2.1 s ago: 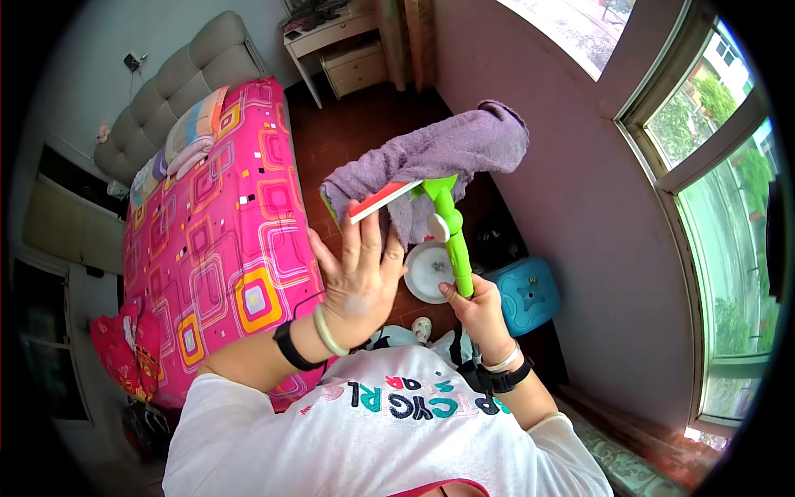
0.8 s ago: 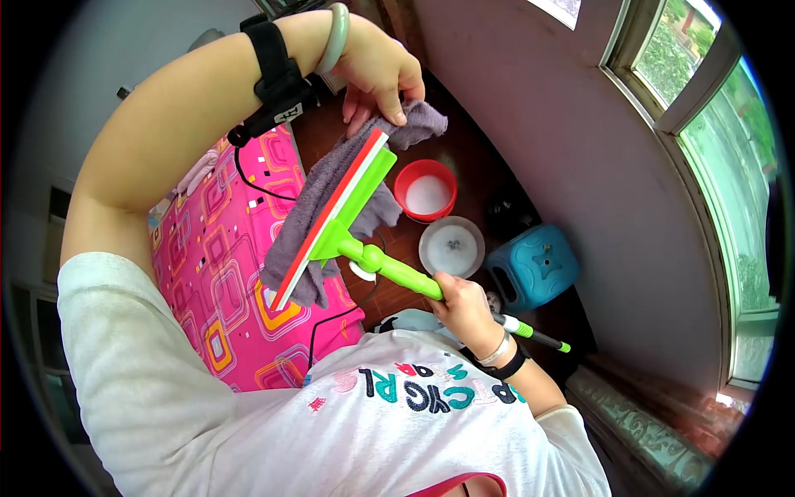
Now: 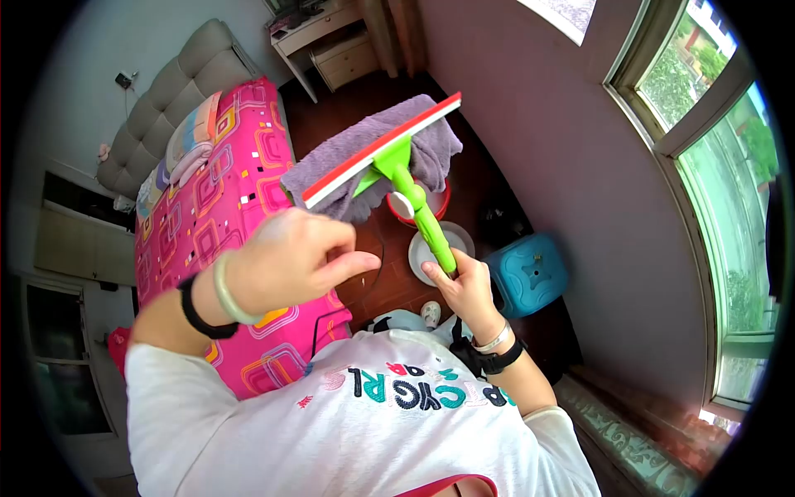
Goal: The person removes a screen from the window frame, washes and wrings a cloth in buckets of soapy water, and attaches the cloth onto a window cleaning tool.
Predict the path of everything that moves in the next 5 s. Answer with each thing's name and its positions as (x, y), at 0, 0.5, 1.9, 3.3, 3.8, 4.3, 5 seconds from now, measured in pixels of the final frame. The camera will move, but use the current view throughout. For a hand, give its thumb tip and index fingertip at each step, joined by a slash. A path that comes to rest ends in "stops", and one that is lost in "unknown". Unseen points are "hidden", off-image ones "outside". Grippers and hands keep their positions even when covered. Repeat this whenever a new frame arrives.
green window squeegee with red blade: (411, 195) (405, 204) (396, 215) (474, 170) (495, 199) (477, 195) (454, 212)
purple cloth: (366, 143) (358, 150) (368, 134) (481, 134) (469, 145) (471, 142) (423, 146)
small yellow binder clip: hidden hidden hidden (571, 218) (537, 258) (526, 214) (502, 177)
left hand: (363, 263)/(337, 260) (296, 181)/(296, 166) (371, 159)/(416, 154) (481, 155)/(471, 161) (467, 163)/(486, 167) (467, 179)/(484, 184) (433, 181)/(457, 178)
right hand: (422, 265)/(439, 265) (401, 271)/(410, 247) (384, 249)/(374, 251) (509, 230)/(499, 231) (537, 261)/(538, 257) (533, 215)/(532, 214) (497, 198)/(495, 178)

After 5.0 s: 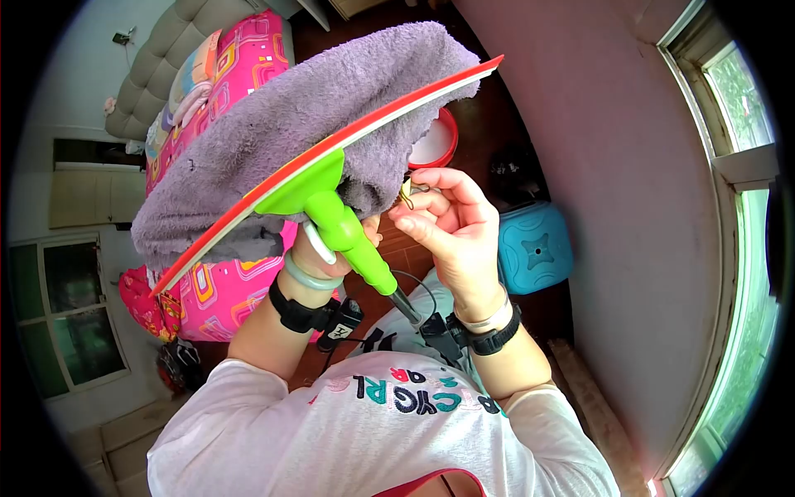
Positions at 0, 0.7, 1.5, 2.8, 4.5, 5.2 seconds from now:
green window squeegee with red blade: (340, 230) (328, 217) (344, 218) (405, 205) hidden hidden
purple cloth: (298, 130) (280, 115) (288, 118) (346, 142) hidden hidden
small yellow binder clip: (407, 191) (383, 203) (374, 199) hidden hidden hidden
left hand: (303, 188)/(364, 171) (315, 199)/(337, 198) (350, 199)/(386, 197) (396, 224)/(408, 197) unknown
right hand: (409, 218)/(416, 179) (394, 219)/(402, 210) (387, 215)/(394, 206) (380, 285)/(407, 248) unknown

